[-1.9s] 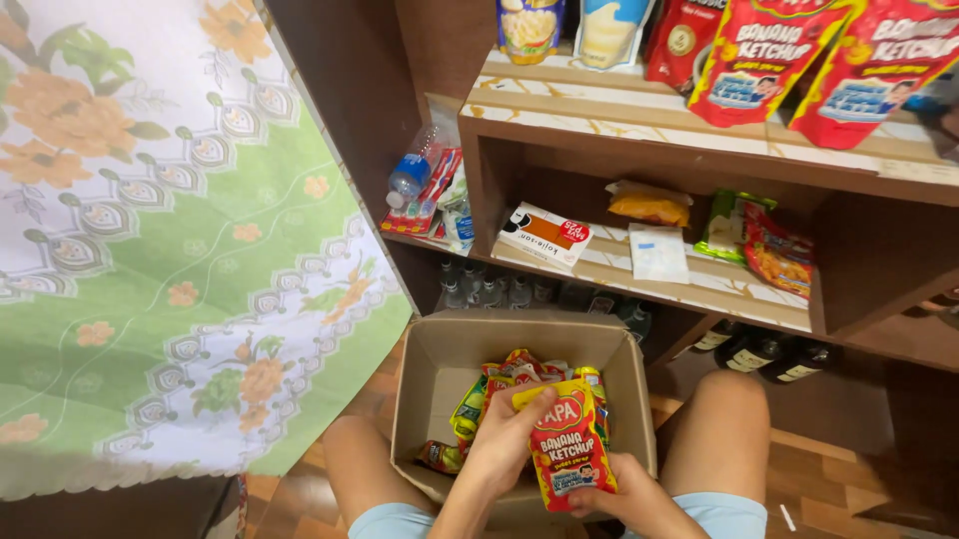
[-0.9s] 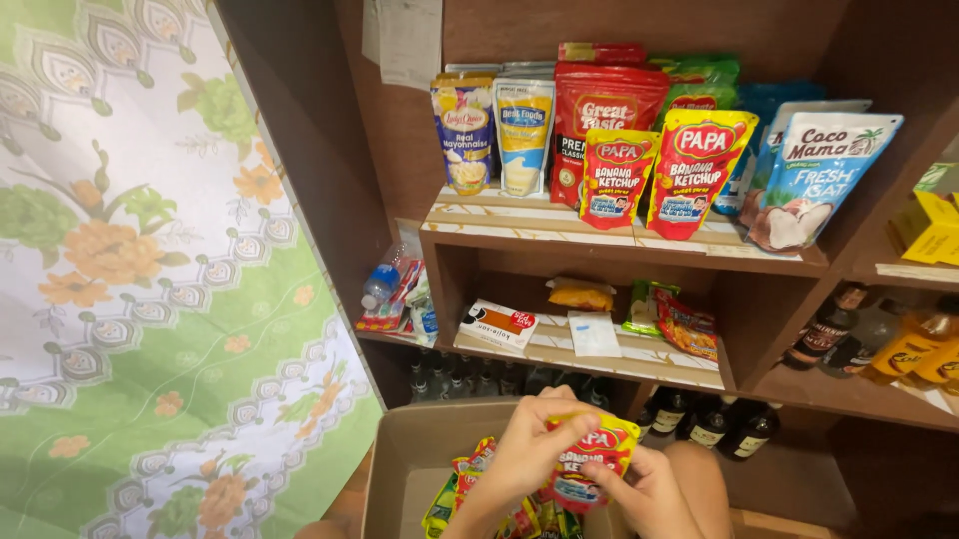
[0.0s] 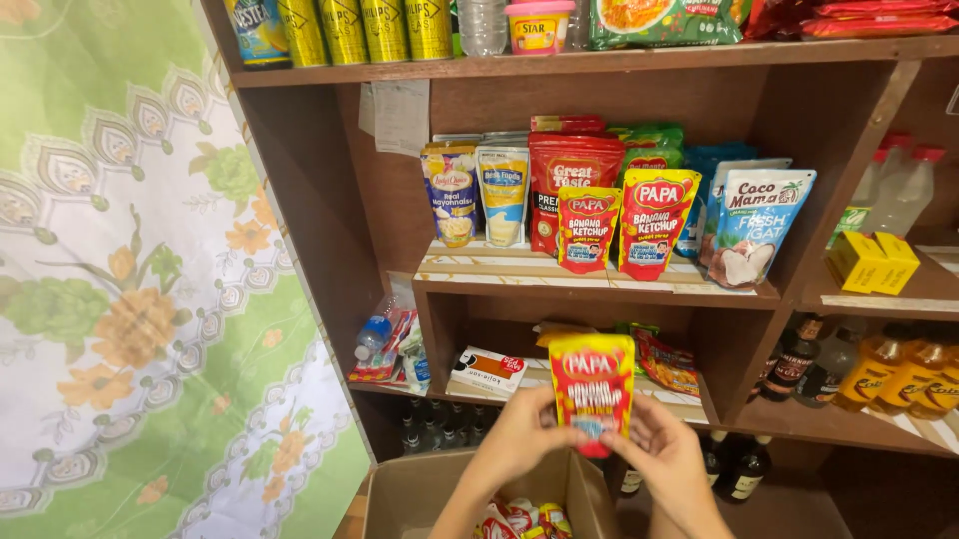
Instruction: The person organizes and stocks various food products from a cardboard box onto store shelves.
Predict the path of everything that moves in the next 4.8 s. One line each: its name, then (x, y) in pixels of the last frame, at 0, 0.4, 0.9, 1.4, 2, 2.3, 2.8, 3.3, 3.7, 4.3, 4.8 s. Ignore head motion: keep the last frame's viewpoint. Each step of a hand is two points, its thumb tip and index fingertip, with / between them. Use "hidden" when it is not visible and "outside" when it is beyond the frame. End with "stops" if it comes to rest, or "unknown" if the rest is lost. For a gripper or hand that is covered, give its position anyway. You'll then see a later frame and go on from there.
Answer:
small Papa banana ketchup pouch: (593, 394) (595, 248) (592, 234) (593, 235) (595, 220) (595, 220) hidden hidden hidden hidden hidden
left hand: (584, 441)/(587, 403) (584, 286)/(579, 260) (582, 279)/(568, 250) (582, 277)/(567, 252) (529, 360)/(528, 354) (492, 454)/(492, 450) outside outside outside/(469, 535) outside/(463, 534) (461, 537)/(460, 531)
right hand: (609, 442)/(615, 401) (607, 293)/(621, 262) (598, 282)/(617, 248) (600, 279)/(617, 248) (539, 371)/(541, 363) (503, 468)/(505, 459) outside outside/(486, 538) (504, 527)/(507, 520) (486, 538)/(483, 529) outside/(479, 532)

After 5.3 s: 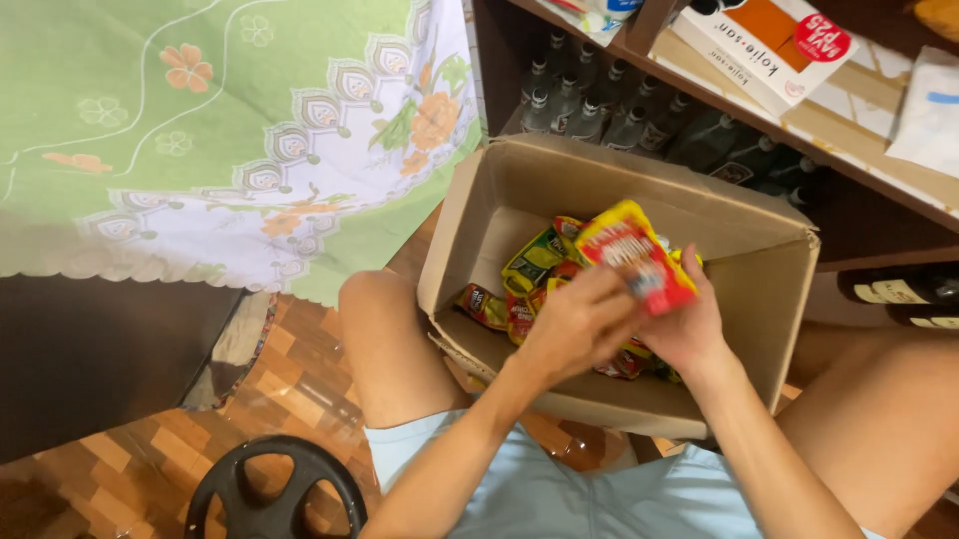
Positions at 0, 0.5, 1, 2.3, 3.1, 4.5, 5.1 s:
small Papa banana ketchup pouch: (635, 259) (628, 303) (605, 306) (610, 317) (577, 301) (601, 304) (646, 316)
left hand: (626, 311)/(623, 299) (632, 301)/(594, 249) (565, 261)/(582, 254) (592, 289)/(589, 252) (574, 278)/(575, 265) (591, 275)/(608, 269) (658, 273)/(673, 276)
right hand: (689, 245)/(624, 256) (671, 283)/(605, 265) (629, 297)/(610, 269) (626, 284)/(601, 261) (594, 326)/(583, 301) (588, 348)/(580, 311) (633, 344)/(641, 298)

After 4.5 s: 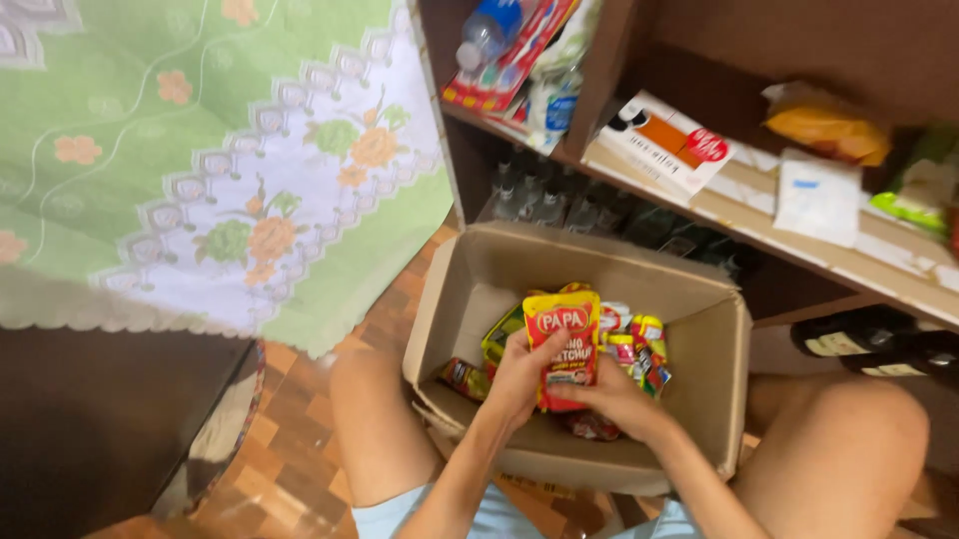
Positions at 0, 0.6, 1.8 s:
small Papa banana ketchup pouch: (563, 349) (598, 354) outside
left hand: (551, 323)/(566, 318) (600, 314)/(614, 317) outside
right hand: (556, 390)/(548, 359) (592, 382)/(596, 342) outside

